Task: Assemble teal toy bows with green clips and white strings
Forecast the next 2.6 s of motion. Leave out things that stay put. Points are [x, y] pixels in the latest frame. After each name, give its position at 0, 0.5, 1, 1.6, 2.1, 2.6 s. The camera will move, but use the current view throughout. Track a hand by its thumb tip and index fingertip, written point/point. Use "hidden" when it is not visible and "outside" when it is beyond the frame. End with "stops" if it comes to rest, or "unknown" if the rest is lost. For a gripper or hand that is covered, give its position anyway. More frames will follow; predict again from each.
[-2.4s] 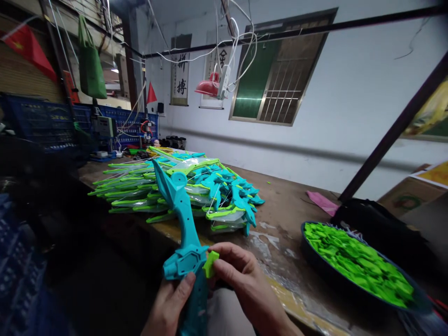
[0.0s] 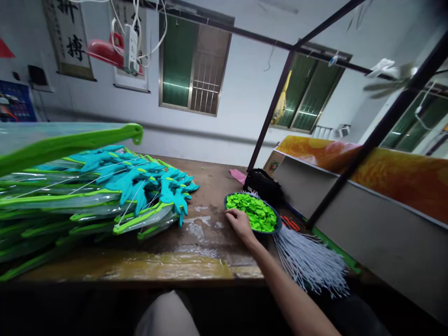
teal toy bow with green limbs: hidden hidden [69, 311] [96, 296] [94, 306] [96, 308]
green plastic clip: hidden hidden hidden [133, 283] [104, 300] [107, 302]
right hand: [220, 213]/[221, 214] [234, 213]/[236, 210] [235, 204]/[240, 209] [138, 281]/[147, 273] [117, 296]/[115, 293] [119, 296]/[117, 301]

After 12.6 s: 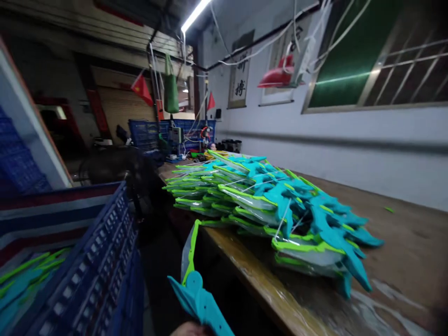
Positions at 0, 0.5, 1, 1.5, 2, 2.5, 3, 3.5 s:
white string: hidden hidden hidden [171, 308] [162, 314] [162, 310] outside outside

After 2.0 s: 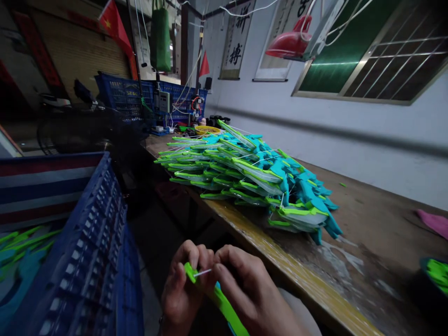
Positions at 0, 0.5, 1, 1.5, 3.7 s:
teal toy bow with green limbs: [227, 313] [228, 310] [191, 298] [192, 307] [230, 282]
white string: [203, 273] [202, 270] [202, 304] [212, 304] [247, 272]
left hand: [179, 262]/[193, 274] [179, 266]/[195, 279] [174, 291]/[193, 296] [178, 299]/[194, 298] [235, 248]/[237, 255]
right hand: [214, 265]/[212, 283] [215, 263]/[211, 281] [214, 295]/[215, 313] [223, 298]/[215, 303] [252, 223]/[246, 231]

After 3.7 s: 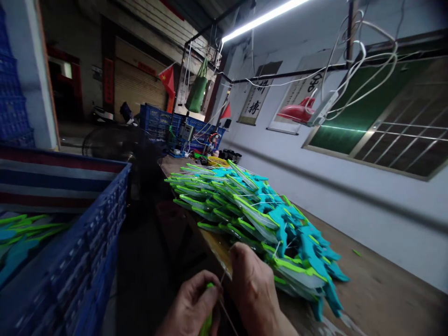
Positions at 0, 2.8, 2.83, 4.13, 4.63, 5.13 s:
teal toy bow with green limbs: [207, 319] outside outside hidden hidden outside
white string: [225, 310] [254, 307] [251, 306] hidden hidden outside
left hand: [219, 281]/[220, 294] [255, 312]/[241, 313] [253, 309]/[241, 314] unknown
right hand: [239, 260]/[233, 267] [263, 309]/[263, 315] [261, 308]/[260, 314] unknown

